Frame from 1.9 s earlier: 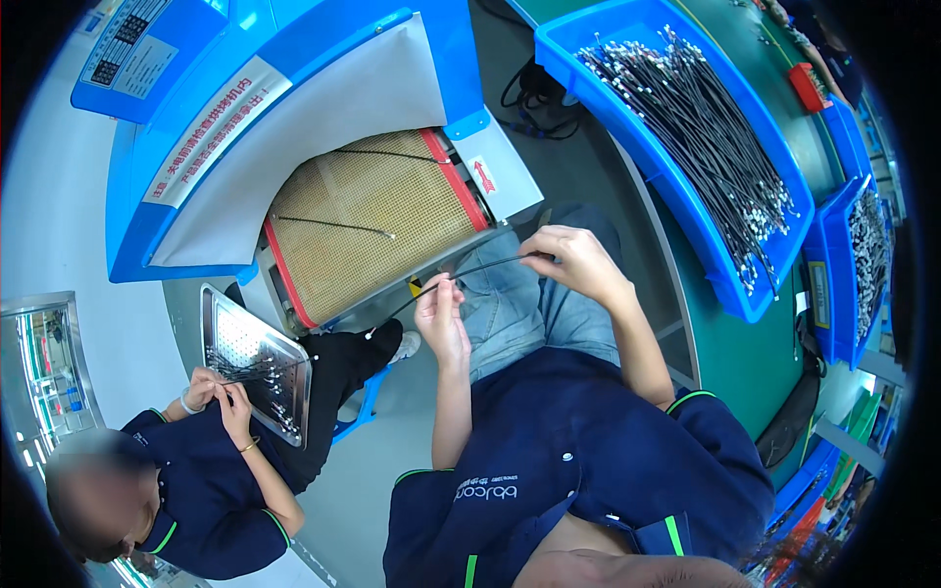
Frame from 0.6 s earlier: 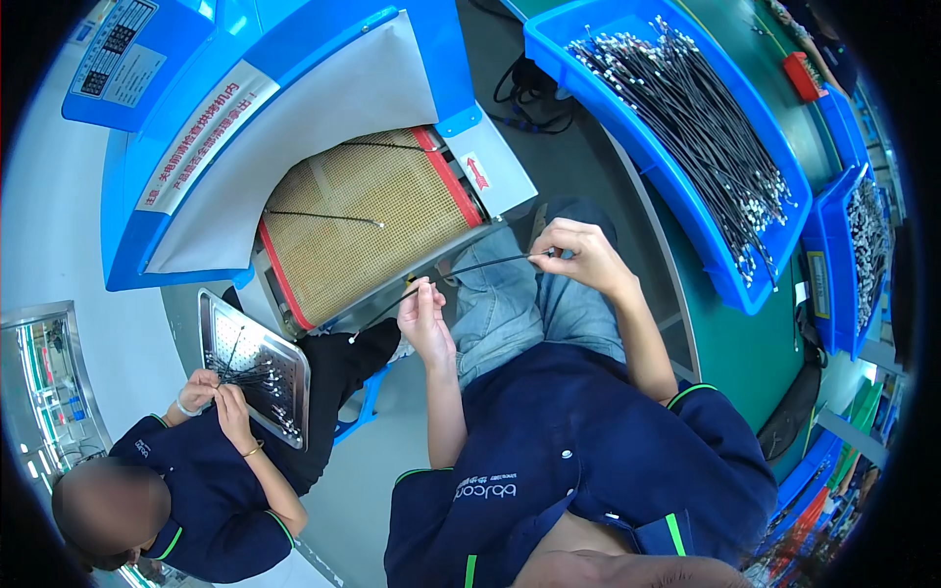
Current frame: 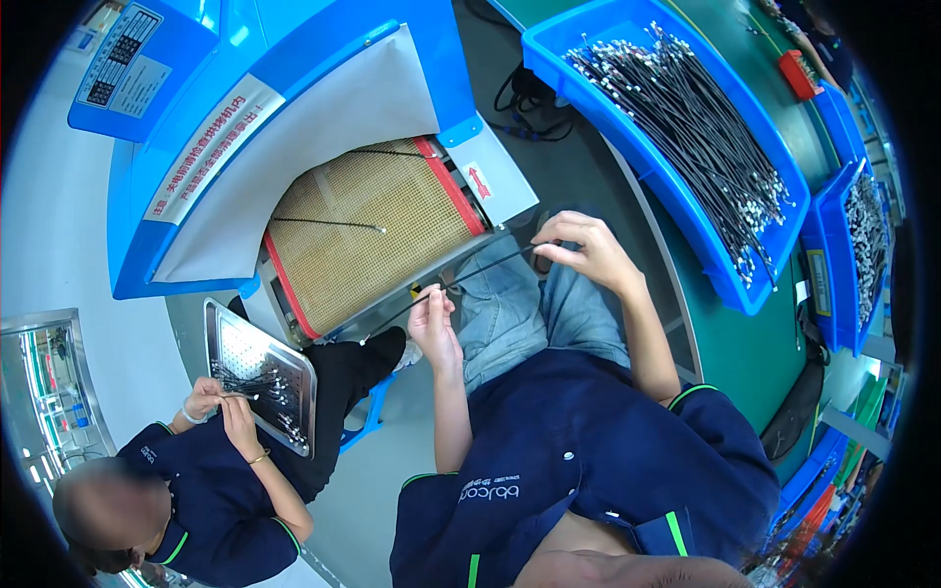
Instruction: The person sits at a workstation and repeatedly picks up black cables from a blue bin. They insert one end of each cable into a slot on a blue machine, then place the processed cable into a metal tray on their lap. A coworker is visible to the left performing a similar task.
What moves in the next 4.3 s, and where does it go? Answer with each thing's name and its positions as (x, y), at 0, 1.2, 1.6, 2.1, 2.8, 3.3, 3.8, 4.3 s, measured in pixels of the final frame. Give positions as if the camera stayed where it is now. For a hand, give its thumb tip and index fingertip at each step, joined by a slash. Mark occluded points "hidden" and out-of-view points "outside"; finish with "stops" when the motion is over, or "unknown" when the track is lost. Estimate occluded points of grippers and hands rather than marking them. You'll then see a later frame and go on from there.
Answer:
black cable with white connectors: (448, 284) (381, 195) (393, 189) (394, 178) stops
black cable with white connectors: hidden hidden hidden hidden (680, 123) (526, 276) (489, 281) (485, 295)
left hand: (432, 292)/(433, 283) (514, 312)/(516, 304) (509, 310)/(514, 304) (501, 307)/(505, 301) (469, 297)/(470, 287) (434, 321)/(431, 308) (421, 338)/(426, 330) (462, 315)/(456, 305)
right hand: (541, 252)/(542, 243) (438, 203)/(445, 199) (432, 199)/(438, 190) (681, 168)/(693, 148) (702, 143)/(705, 131) (524, 289)/(516, 276) (542, 265)/(534, 254) (496, 296)/(495, 284)

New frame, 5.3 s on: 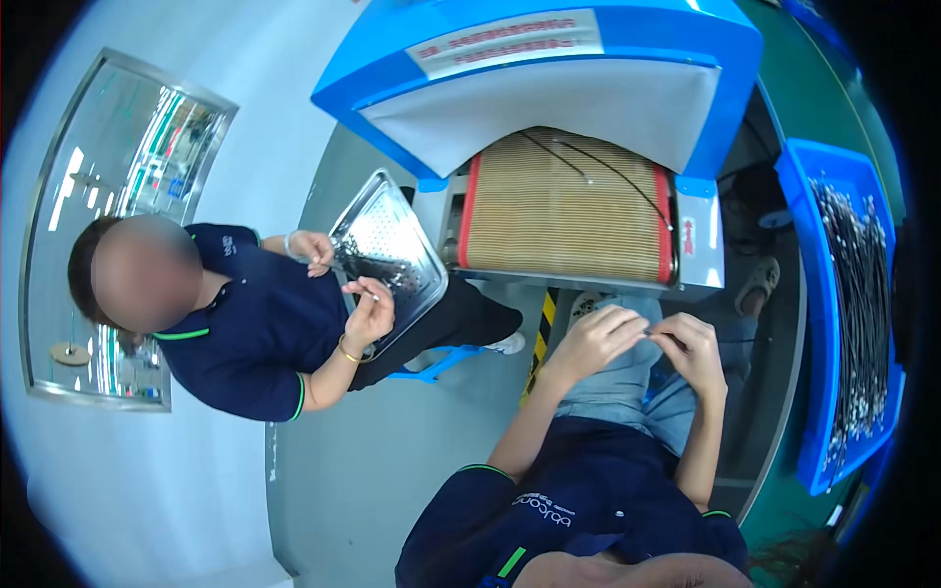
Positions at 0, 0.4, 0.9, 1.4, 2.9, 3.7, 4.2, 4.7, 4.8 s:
black cable with white connectors: (647, 335) (647, 337) (636, 337) (632, 336) (620, 318) stops
left hand: (639, 339)/(639, 326) (632, 345)/(634, 335) (621, 340)/(625, 332) (610, 332)/(613, 325) (576, 310)/(579, 304) stops
right hand: (653, 338)/(659, 332) (651, 342)/(656, 335) (651, 346)/(656, 340) (658, 351)/(661, 344) (695, 346)/(698, 335) (695, 346)/(702, 337) (692, 346)/(699, 339) stops

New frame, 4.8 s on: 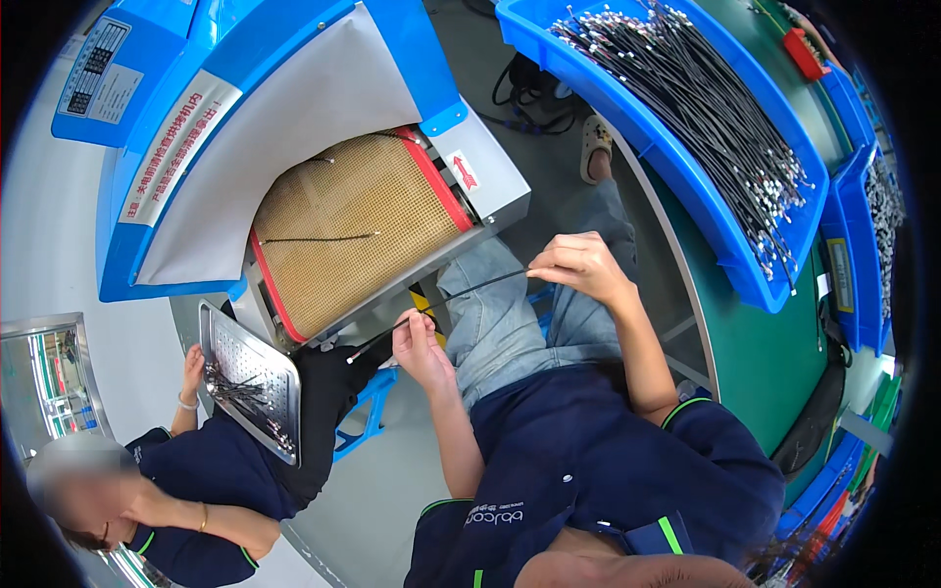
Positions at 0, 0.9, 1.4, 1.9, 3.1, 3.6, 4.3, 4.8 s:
black cable with white connectors: (459, 294) (457, 298) (432, 297) (385, 266) (350, 211) stops
left hand: (411, 316)/(412, 309) (416, 314)/(415, 306) (423, 297)/(423, 290) (429, 281)/(421, 266) (506, 299)/(506, 296) (505, 301)/(501, 290) (509, 297)/(508, 292) (511, 291)/(511, 286)
right hand: (533, 275)/(537, 266) (542, 277)/(544, 263) (500, 284)/(505, 271) (470, 254)/(474, 246) (683, 112)/(689, 105) (696, 146)/(703, 143) (670, 146)/(691, 118) (670, 119)/(683, 105)

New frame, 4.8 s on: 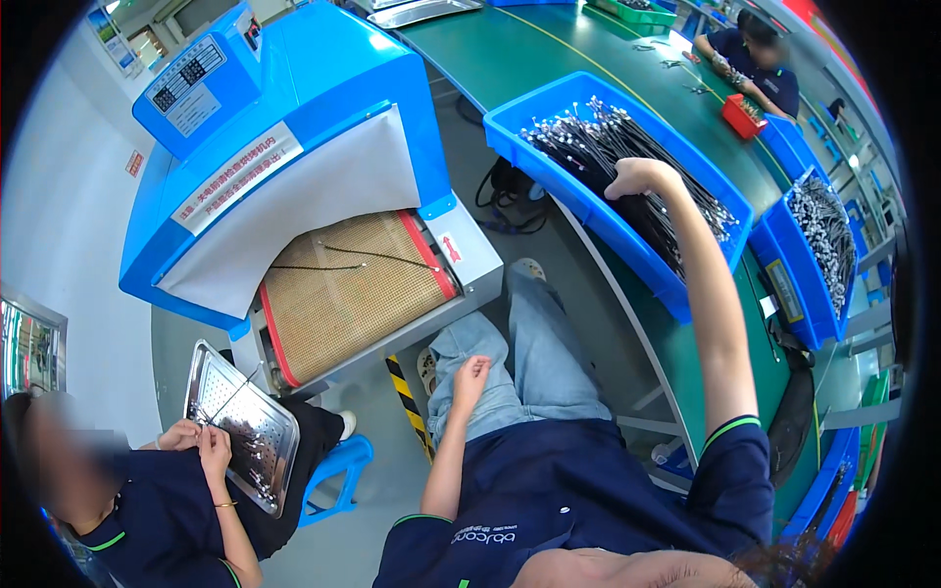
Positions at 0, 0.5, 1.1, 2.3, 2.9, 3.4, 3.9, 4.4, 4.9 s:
bundle of black cables: (632, 179) (669, 149) (648, 154) (626, 173) (571, 251) (532, 270) (472, 314) (487, 373) (490, 382)
left hand: (487, 363)/(487, 360) (484, 367)/(484, 364) (482, 368)/(483, 365) (456, 294)/(495, 274) (451, 313)/(473, 288) (458, 320)/(477, 296) (433, 341)/(449, 294) (498, 351)/(492, 349) (503, 358)/(500, 361)
right hand: (612, 198)/(625, 187) (646, 158)/(648, 145) (640, 163)/(647, 151) (610, 142)/(596, 140) (498, 274)/(503, 261) (465, 302)/(469, 292) (486, 347)/(484, 338) (468, 314)/(447, 292) (433, 374)/(417, 346)

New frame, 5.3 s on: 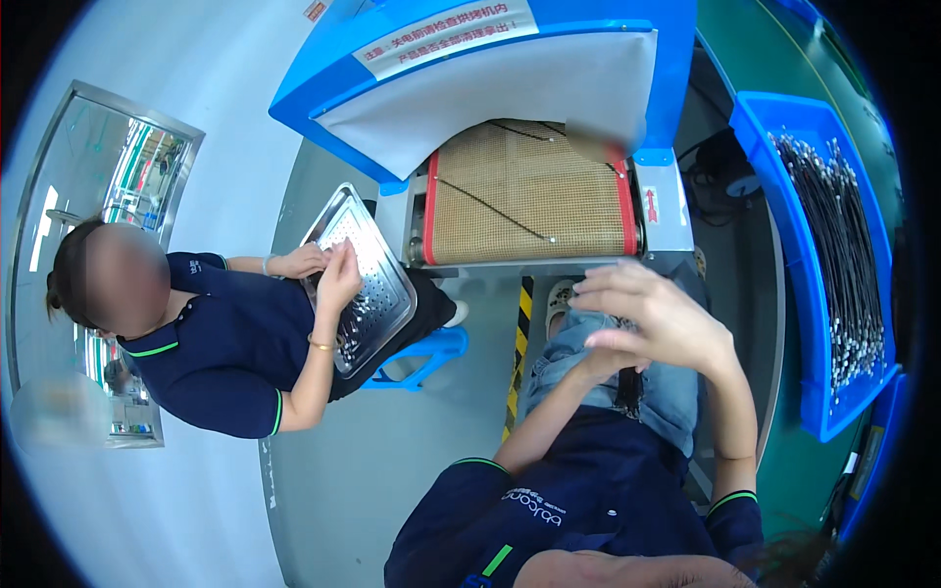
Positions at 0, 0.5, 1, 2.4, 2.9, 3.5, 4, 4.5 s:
bundle of black cables: (626, 360) (623, 358) (620, 360) (624, 381) (631, 375) (636, 377) (648, 374) (648, 374)
black cable with white connectors: hidden hidden hidden hidden hidden hidden (651, 328) (675, 328)
left hand: (650, 345)/(642, 344) (641, 346)/(631, 340) (636, 345)/(623, 340) (582, 355)/(580, 338) (581, 342)/(580, 323) (577, 333)/(578, 330) (569, 318)/(570, 316) (624, 325)/(626, 325)

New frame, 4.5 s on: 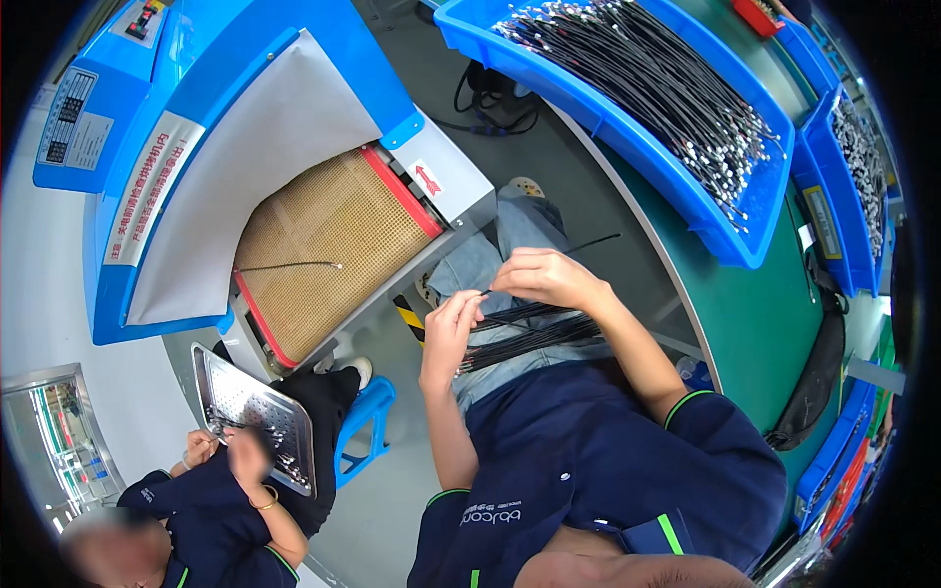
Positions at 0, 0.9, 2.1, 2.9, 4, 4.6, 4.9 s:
black cable with white connectors: (526, 269) (516, 290) (486, 278) (446, 294) (449, 298) stops
left hand: (478, 301)/(481, 298) (481, 304)/(477, 293) (442, 307)/(437, 304) (418, 310)/(417, 299) (414, 317)/(416, 307) stops
right hand: (507, 295)/(499, 287) (500, 304)/(496, 296) (543, 268)/(542, 260) (524, 270)/(521, 259) (527, 275)/(529, 267) stops

